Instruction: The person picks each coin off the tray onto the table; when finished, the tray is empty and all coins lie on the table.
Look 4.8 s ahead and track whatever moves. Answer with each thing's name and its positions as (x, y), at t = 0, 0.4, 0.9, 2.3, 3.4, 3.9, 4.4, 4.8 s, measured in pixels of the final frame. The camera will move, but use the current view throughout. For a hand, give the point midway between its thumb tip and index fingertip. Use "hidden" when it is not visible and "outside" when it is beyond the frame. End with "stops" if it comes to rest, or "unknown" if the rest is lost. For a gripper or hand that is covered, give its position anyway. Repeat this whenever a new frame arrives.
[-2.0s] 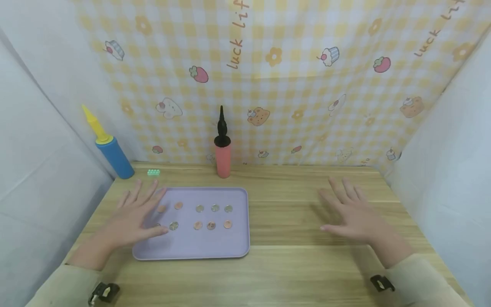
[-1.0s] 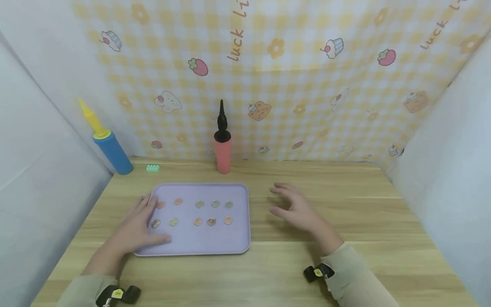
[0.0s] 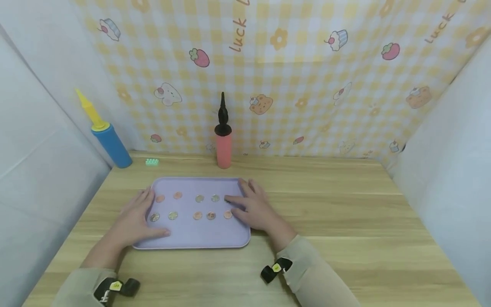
silver coin: (228, 200) (231, 203) (233, 205) (230, 206) (240, 196) (258, 188) (262, 191) (262, 191)
right hand: (225, 204) (228, 205) (231, 206) (226, 210) (236, 198) (253, 189) (257, 191) (257, 191)

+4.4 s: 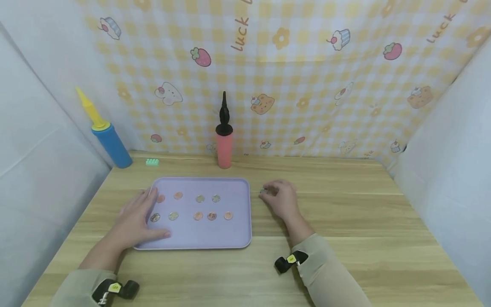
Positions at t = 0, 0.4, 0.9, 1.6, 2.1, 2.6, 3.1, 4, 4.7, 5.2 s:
shiny copper coin: (228, 216) (228, 216) (228, 216) (228, 216) (228, 216) (229, 220) (230, 220) (230, 216) (231, 217) (242, 211)
right hand: (258, 192) (258, 191) (258, 191) (238, 202) (225, 218) (225, 221) (226, 223) (224, 217) (225, 221) (235, 214)

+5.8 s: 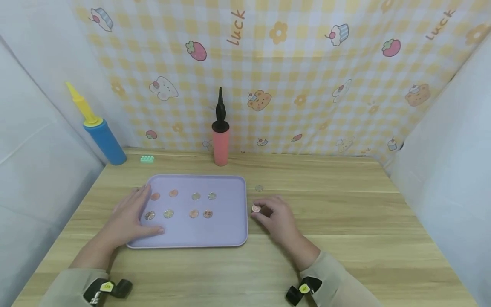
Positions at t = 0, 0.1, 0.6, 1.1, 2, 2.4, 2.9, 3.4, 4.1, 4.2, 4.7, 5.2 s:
right hand: (250, 210) (252, 210) (253, 211) (254, 211) (254, 211) (255, 207) (244, 205) (217, 208) (204, 219) (205, 220) (208, 222) (206, 225)

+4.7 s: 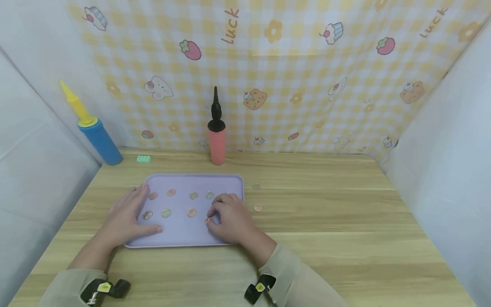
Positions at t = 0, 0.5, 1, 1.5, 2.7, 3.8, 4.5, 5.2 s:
tarnished copper coin: (208, 220) (208, 221) (208, 218) (209, 215) (209, 215) (241, 205) (276, 185) (276, 187)
right hand: (205, 221) (203, 224) (202, 220) (202, 214) (201, 220) (235, 207) (270, 187) (273, 188)

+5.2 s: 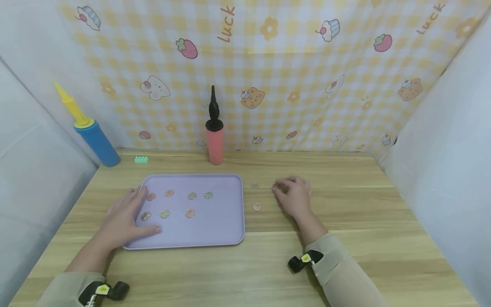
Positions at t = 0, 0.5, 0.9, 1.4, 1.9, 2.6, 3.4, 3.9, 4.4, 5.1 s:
right hand: (271, 187) (272, 187) (272, 187) (272, 185) (267, 184) (225, 190) (204, 199) stops

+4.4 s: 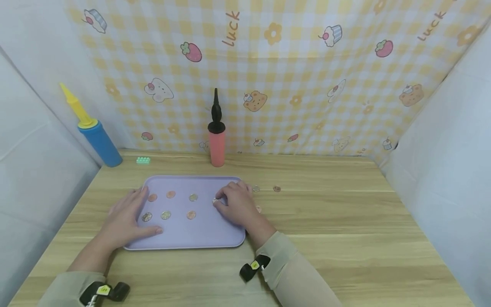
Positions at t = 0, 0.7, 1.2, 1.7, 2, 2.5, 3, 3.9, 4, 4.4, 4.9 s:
silver coin: (216, 200) (215, 198) (217, 197) (216, 200) (215, 203) (216, 205) (224, 207) (259, 207) (264, 209) (276, 209) (279, 211)
right hand: (211, 202) (208, 201) (210, 198) (209, 201) (208, 206) (209, 208) (217, 211) (252, 212) (257, 213) (269, 213) (273, 213)

